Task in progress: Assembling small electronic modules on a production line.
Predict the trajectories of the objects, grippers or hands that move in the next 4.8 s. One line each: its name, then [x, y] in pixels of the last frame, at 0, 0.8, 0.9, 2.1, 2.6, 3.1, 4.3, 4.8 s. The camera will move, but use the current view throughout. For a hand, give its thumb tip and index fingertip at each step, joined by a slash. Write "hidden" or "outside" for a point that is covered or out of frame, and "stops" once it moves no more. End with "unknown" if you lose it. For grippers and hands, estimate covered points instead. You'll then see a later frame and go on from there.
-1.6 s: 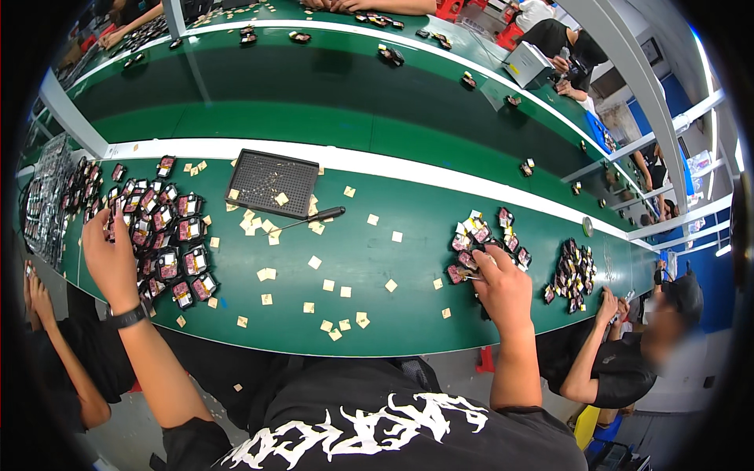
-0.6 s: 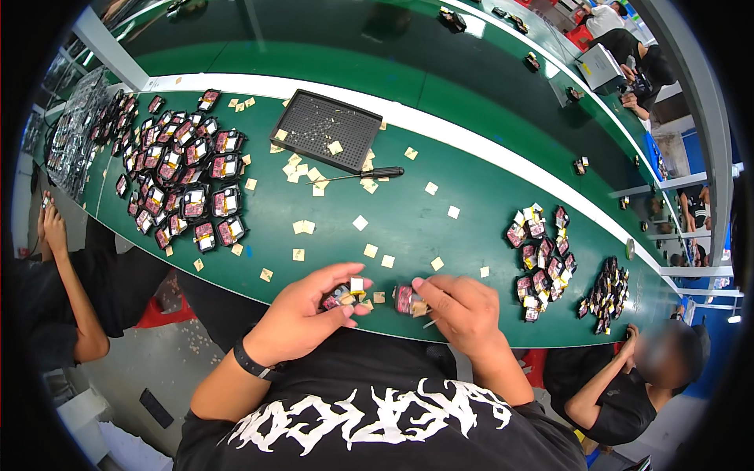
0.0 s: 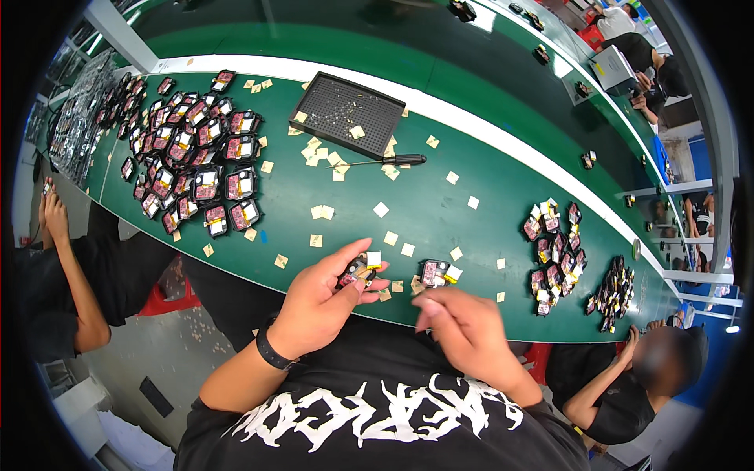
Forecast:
black and pink electronic module: [359, 272] [372, 266] [372, 266] [369, 268] [363, 269] [375, 261] [381, 281] [371, 293]
metal tweezers: [428, 302] [399, 284] [399, 284] [418, 272] [399, 278] hidden hidden hidden
left hand: [362, 286]/[370, 245] [367, 278]/[378, 247] [367, 277]/[378, 247] [365, 272]/[379, 254] [366, 274]/[377, 252] [371, 276]/[381, 245] [372, 297]/[384, 274] [361, 304]/[375, 266]
right hand: [429, 308]/[423, 295] [384, 287]/[391, 286] [384, 288]/[391, 287] [385, 281]/[388, 277] [377, 278]/[375, 270] [378, 271]/[390, 270] [384, 287]/[387, 277] [437, 277]/[437, 267]

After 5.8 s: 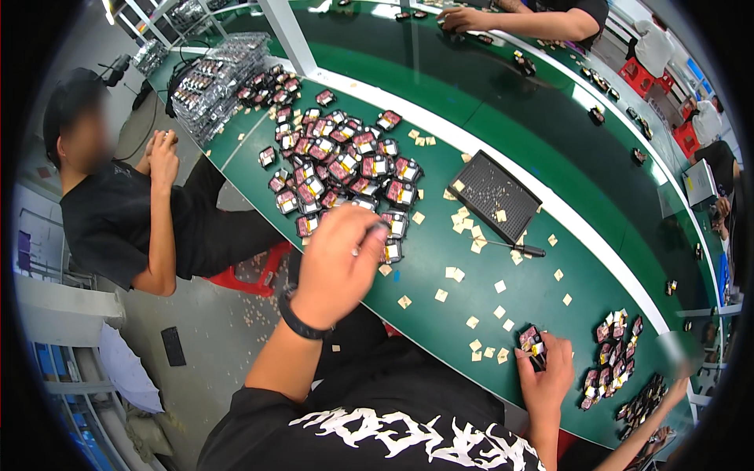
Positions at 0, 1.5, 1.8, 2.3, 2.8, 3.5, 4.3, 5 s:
black and pink electronic module: [533, 345] [487, 332] [484, 331] [491, 330] [490, 331] [489, 333] [486, 331] [486, 342]
metal tweezers: hidden hidden [508, 382] [502, 374] [515, 353] [515, 355] [514, 357] hidden
small tan adhesive backing square: hidden hidden hidden hidden hidden [514, 340] [504, 337] [520, 317]
left hand: [381, 230]/[377, 222] [484, 341]/[490, 321] [481, 338]/[484, 322] [480, 336]/[490, 321] [483, 333]/[496, 317] [479, 337]/[490, 325] [478, 340]/[495, 324] [480, 345]/[501, 320]
right hand: [520, 356]/[544, 337] [531, 352]/[526, 384] [511, 359]/[505, 361] [496, 347]/[499, 352] [510, 352]/[515, 350] [497, 346]/[504, 343] [496, 343]/[501, 345] [493, 341]/[507, 336]

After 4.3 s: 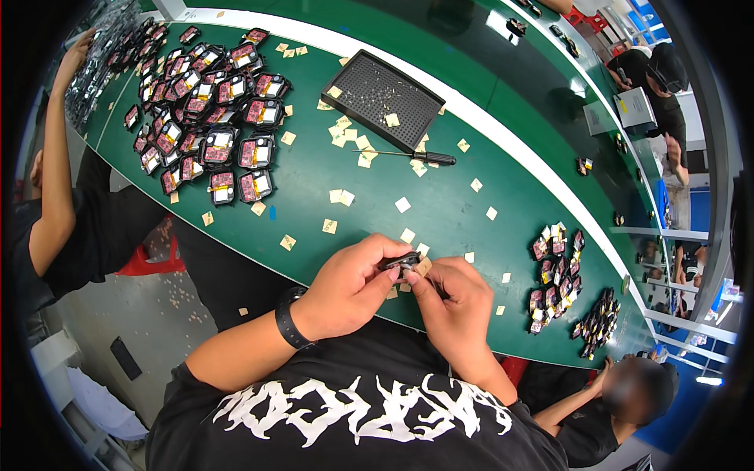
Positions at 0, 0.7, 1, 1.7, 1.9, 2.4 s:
black and pink electronic module: [399, 263] [401, 276] [397, 278] [404, 298] [406, 304] [390, 294]
metal tweezers: [439, 290] hidden hidden [403, 358] [400, 354] [413, 342]
small tan adhesive backing square: [423, 267] [438, 241] [425, 329] [388, 356] [385, 351] [402, 334]
left hand: [392, 274]/[409, 252] [395, 281]/[414, 247] [376, 291]/[407, 251] [378, 321]/[431, 289] [375, 318]/[421, 281] [376, 310]/[405, 266]
right hand: [413, 275]/[420, 277] [410, 273]/[426, 265] [415, 312]/[415, 299] [412, 331]/[402, 316] [408, 331]/[396, 316] [407, 312]/[408, 286]

